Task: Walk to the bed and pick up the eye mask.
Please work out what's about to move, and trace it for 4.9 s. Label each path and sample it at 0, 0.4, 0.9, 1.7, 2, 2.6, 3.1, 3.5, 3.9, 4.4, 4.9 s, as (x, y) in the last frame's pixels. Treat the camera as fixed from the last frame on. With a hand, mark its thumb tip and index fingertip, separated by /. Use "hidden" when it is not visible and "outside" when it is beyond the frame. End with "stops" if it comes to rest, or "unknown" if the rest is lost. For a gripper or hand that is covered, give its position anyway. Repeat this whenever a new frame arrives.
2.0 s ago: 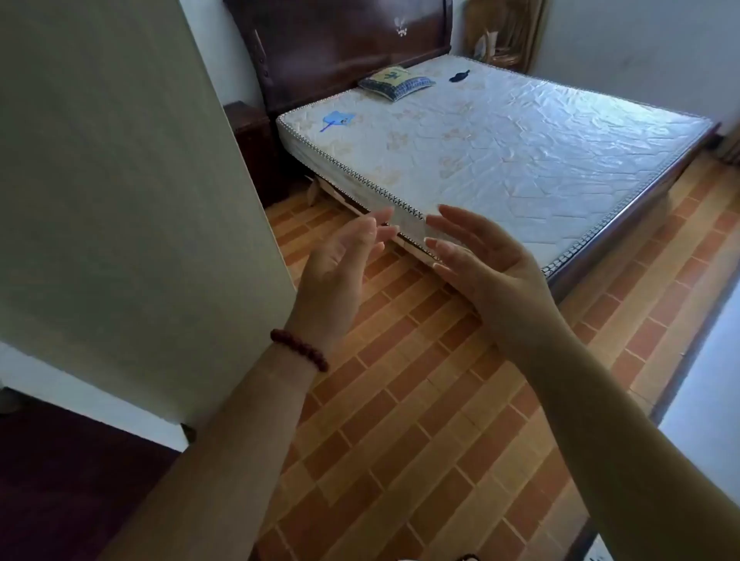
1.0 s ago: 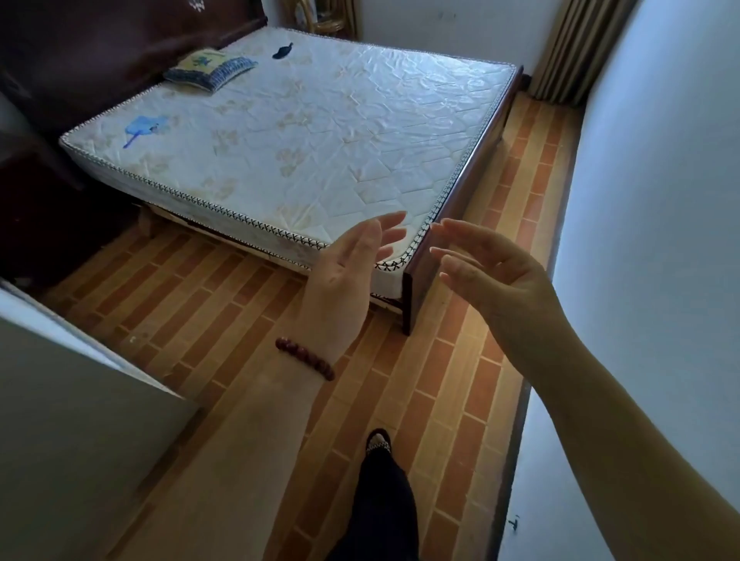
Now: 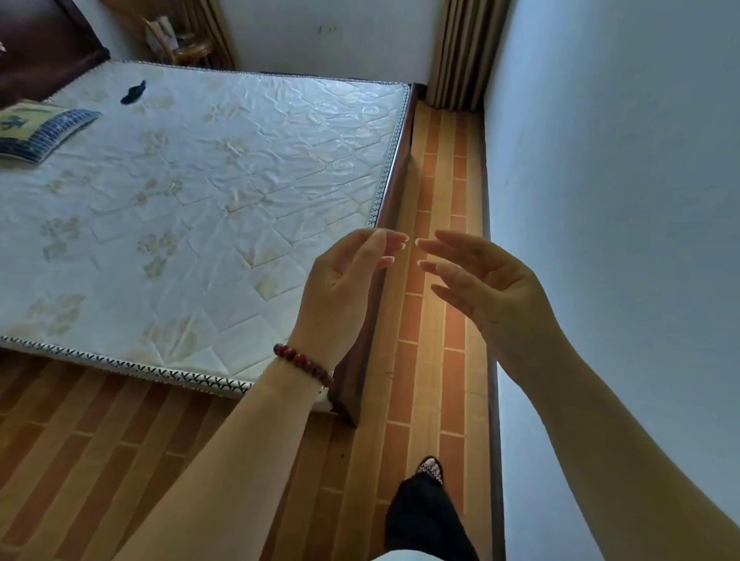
left hand: (379, 229)/(410, 237) (462, 122)/(483, 126) (454, 38)/(462, 41) outside outside outside outside outside outside outside outside
right hand: (445, 264)/(435, 234) (514, 135)/(502, 120) (480, 42)/(476, 36) outside outside outside outside outside outside outside outside

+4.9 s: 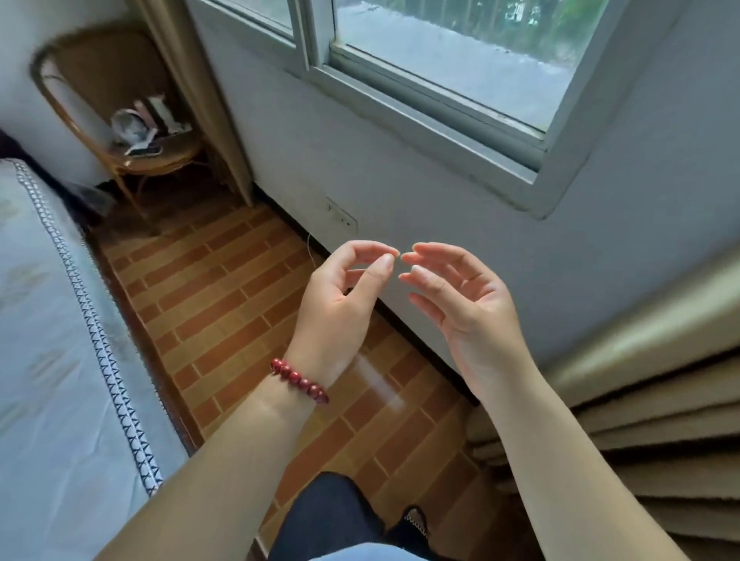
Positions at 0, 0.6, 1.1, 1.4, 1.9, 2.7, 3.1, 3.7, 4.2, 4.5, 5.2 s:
left hand: (389, 255)/(404, 254) (190, 111)/(203, 114) (97, 68)/(108, 70) (52, 40)/(61, 38) outside outside outside outside outside outside outside
right hand: (411, 268)/(413, 248) (210, 115)/(205, 103) (114, 73)/(106, 65) (74, 43)/(61, 32) outside outside outside outside outside outside outside

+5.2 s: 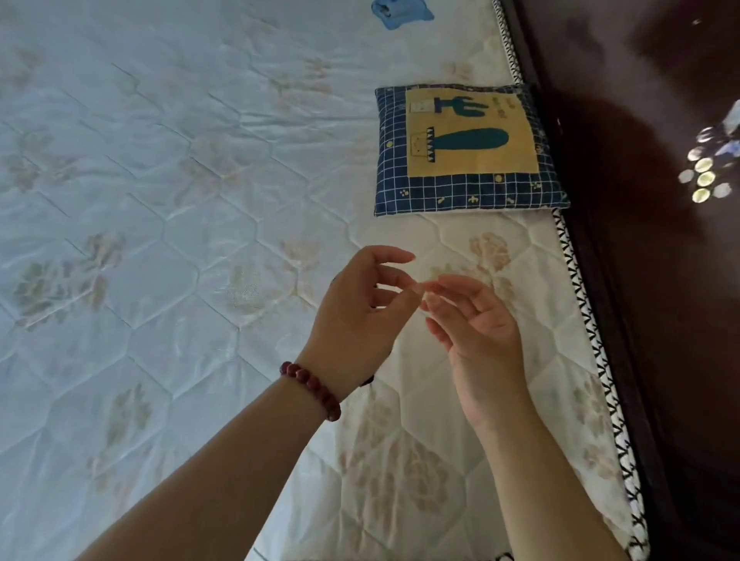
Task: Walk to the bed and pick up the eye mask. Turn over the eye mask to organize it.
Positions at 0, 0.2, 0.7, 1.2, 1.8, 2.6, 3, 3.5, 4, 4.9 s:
black and light blue eye mask: (353, 305) (353, 305) (353, 305) (358, 313) (373, 329) (389, 327) (428, 316) (504, 293) (558, 335) (438, 359)
left hand: (419, 284)/(420, 260) (408, 276)/(413, 283) (382, 316)/(385, 303) (367, 328)/(351, 319) (362, 333)/(346, 319) (366, 316)/(365, 309) (400, 298)/(399, 283) (486, 228)/(493, 201) (656, 355)/(563, 237) (424, 370)/(410, 340)
right hand: (423, 297)/(436, 285) (400, 296)/(409, 287) (383, 318)/(382, 308) (373, 337)/(379, 319) (378, 333)/(389, 336) (396, 313)/(394, 320) (445, 296)/(437, 304) (583, 253)/(522, 254) (687, 303)/(612, 286) (457, 384)/(446, 363)

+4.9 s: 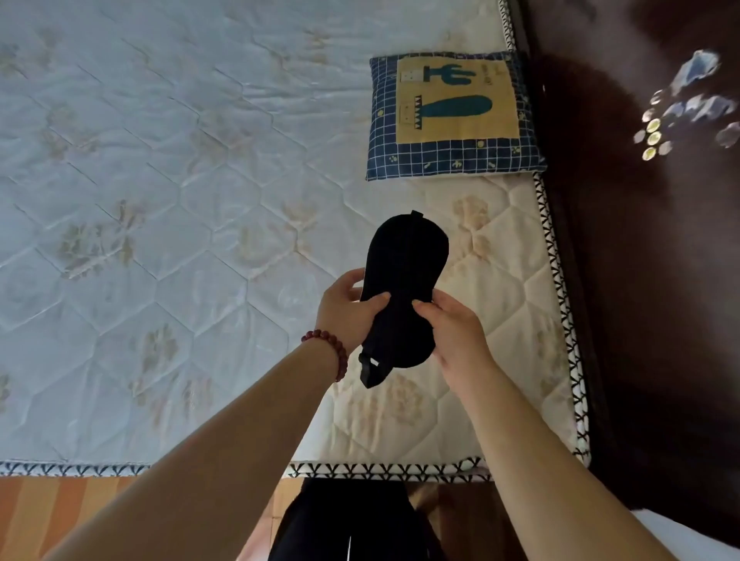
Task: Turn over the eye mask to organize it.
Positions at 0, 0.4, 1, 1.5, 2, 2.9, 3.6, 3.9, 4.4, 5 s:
black and light blue eye mask: (404, 290) (382, 326) (374, 343) (379, 330) (382, 345) (375, 341) (374, 298) (392, 284) (384, 259) (96, 328)
left hand: (386, 291)/(378, 271) (372, 340)/(362, 315) (359, 364)/(353, 337) (345, 349)/(365, 332) (364, 338)/(364, 336) (358, 332)/(359, 334) (362, 266)/(364, 286) (386, 245)/(379, 265) (345, 195)/(346, 253) outside/(54, 295)
right hand: (413, 304)/(404, 287) (395, 335)/(389, 323) (398, 374)/(377, 341) (391, 351)/(389, 347) (393, 347)/(396, 356) (385, 337)/(388, 339) (389, 295)/(390, 287) (415, 276)/(414, 269) (412, 243)/(412, 235) (136, 280)/(110, 281)

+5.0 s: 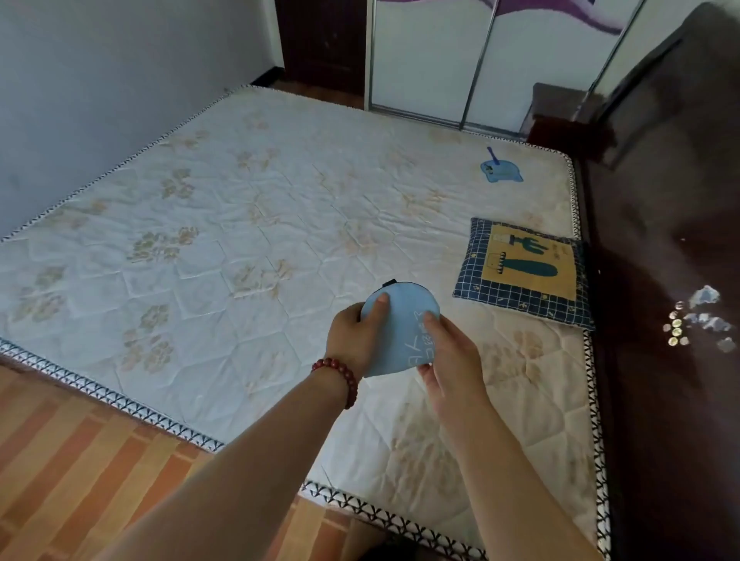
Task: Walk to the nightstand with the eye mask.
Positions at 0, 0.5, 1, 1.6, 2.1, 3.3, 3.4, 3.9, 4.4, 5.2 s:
black and light blue eye mask: (400, 327) (188, 385) outside outside outside outside outside outside outside outside
left hand: (383, 291)/(387, 311) (146, 352)/(175, 371) outside outside outside outside outside outside outside outside
right hand: (420, 315)/(415, 312) (208, 357)/(202, 353) outside outside outside outside outside outside outside outside

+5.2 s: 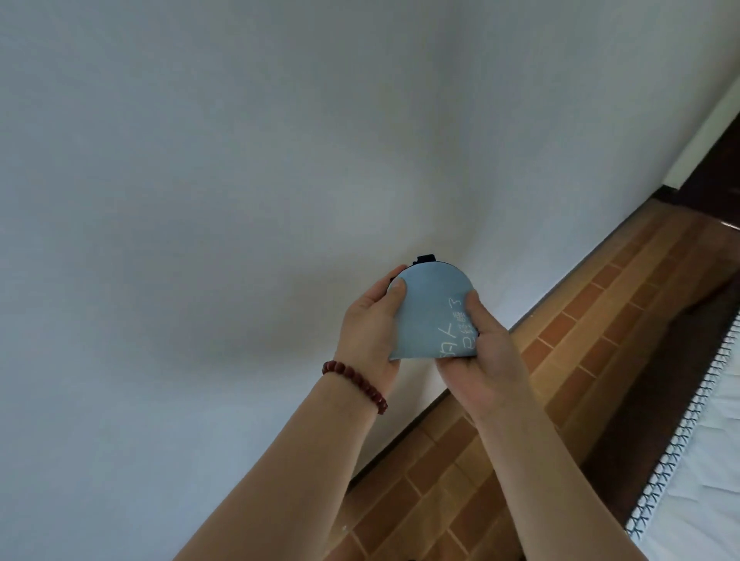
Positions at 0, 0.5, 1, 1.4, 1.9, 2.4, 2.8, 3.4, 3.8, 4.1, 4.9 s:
black and light blue eye mask: (431, 310) (577, 250) (647, 195) (669, 182) outside outside outside outside outside outside outside
left hand: (405, 286)/(413, 272) (574, 245)/(581, 218) (637, 187)/(640, 169) (663, 172)/(663, 157) (735, 145)/(737, 147) outside outside outside outside outside outside
right hand: (464, 290)/(437, 285) (588, 249)/(576, 242) (659, 194)/(652, 194) (681, 183)/(683, 178) outside outside outside outside outside outside outside

